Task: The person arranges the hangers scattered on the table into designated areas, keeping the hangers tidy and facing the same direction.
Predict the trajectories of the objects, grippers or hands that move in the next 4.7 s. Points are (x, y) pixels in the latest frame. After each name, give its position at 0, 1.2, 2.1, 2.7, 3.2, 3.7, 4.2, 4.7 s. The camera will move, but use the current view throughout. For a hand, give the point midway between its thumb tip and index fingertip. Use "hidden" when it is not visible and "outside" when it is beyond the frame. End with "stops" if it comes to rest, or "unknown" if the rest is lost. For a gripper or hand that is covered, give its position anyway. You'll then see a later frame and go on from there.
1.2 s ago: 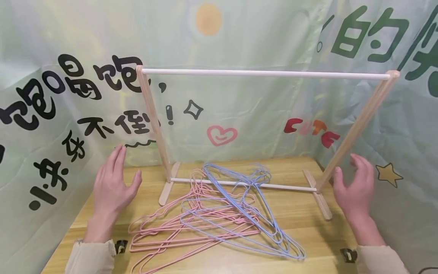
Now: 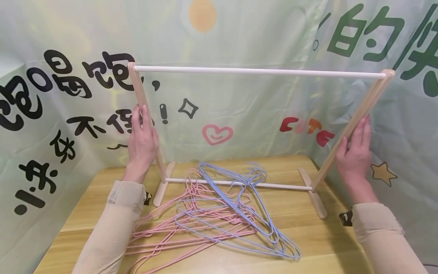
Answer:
wooden hanger rack with white rails: (249, 128) (214, 124) (203, 124) stops
blue wire hanger: (247, 202) (247, 202) (247, 202) (247, 202) (247, 202) (247, 202) (247, 202) (228, 187)
left hand: (150, 115) (117, 117) (107, 119) (102, 95) (106, 67) (114, 69) stops
right hand: (360, 127) (314, 116) (302, 114) (298, 125) (283, 147) (260, 168) (249, 181) (248, 187)

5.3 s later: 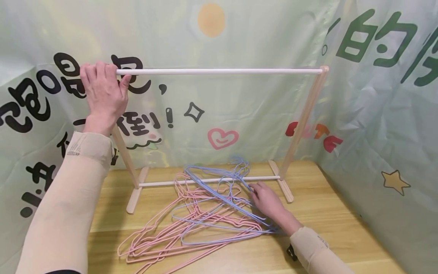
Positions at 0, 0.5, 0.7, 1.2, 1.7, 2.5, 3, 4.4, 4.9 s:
blue wire hanger: (233, 191) (233, 189) (233, 186) (233, 182) (237, 168) (261, 129) (287, 114) (303, 123) (301, 126)
right hand: (254, 190) (254, 184) (255, 183) (255, 182) (264, 172) (298, 139) (331, 123) (348, 130) (345, 133)

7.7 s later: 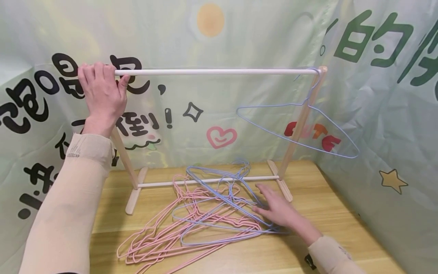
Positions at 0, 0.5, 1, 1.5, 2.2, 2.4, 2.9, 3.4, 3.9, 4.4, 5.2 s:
right hand: (258, 197) (256, 204) (257, 204) (258, 205) (259, 203) (259, 201) (259, 203) (261, 203) (261, 199) (263, 201) (261, 206)

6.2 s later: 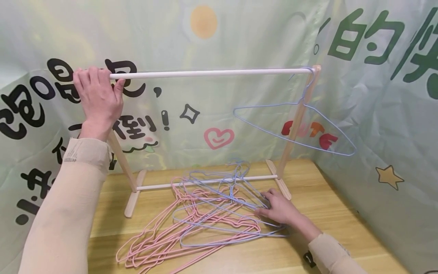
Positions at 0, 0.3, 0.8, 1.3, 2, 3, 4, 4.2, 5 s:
blue wire hanger: (235, 191) (235, 192) (236, 192) (236, 189) (241, 179) (255, 155) (287, 116) (288, 116) (288, 125)
right hand: (262, 203) (264, 203) (262, 202) (266, 196) (271, 187) (293, 173) (331, 141) (331, 139) (326, 143)

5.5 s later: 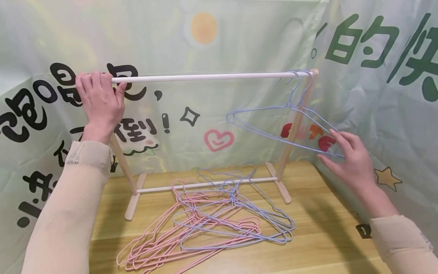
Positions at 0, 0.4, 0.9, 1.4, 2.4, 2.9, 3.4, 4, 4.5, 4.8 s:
blue wire hanger: (237, 223) (237, 223) (237, 223) (237, 223) (236, 219) (237, 213) (237, 203) (242, 187) (255, 164) (262, 150)
right hand: (330, 145) (326, 149) (290, 175) (267, 202) (261, 222) (264, 216) (266, 212) (274, 201) (289, 181) (300, 167)

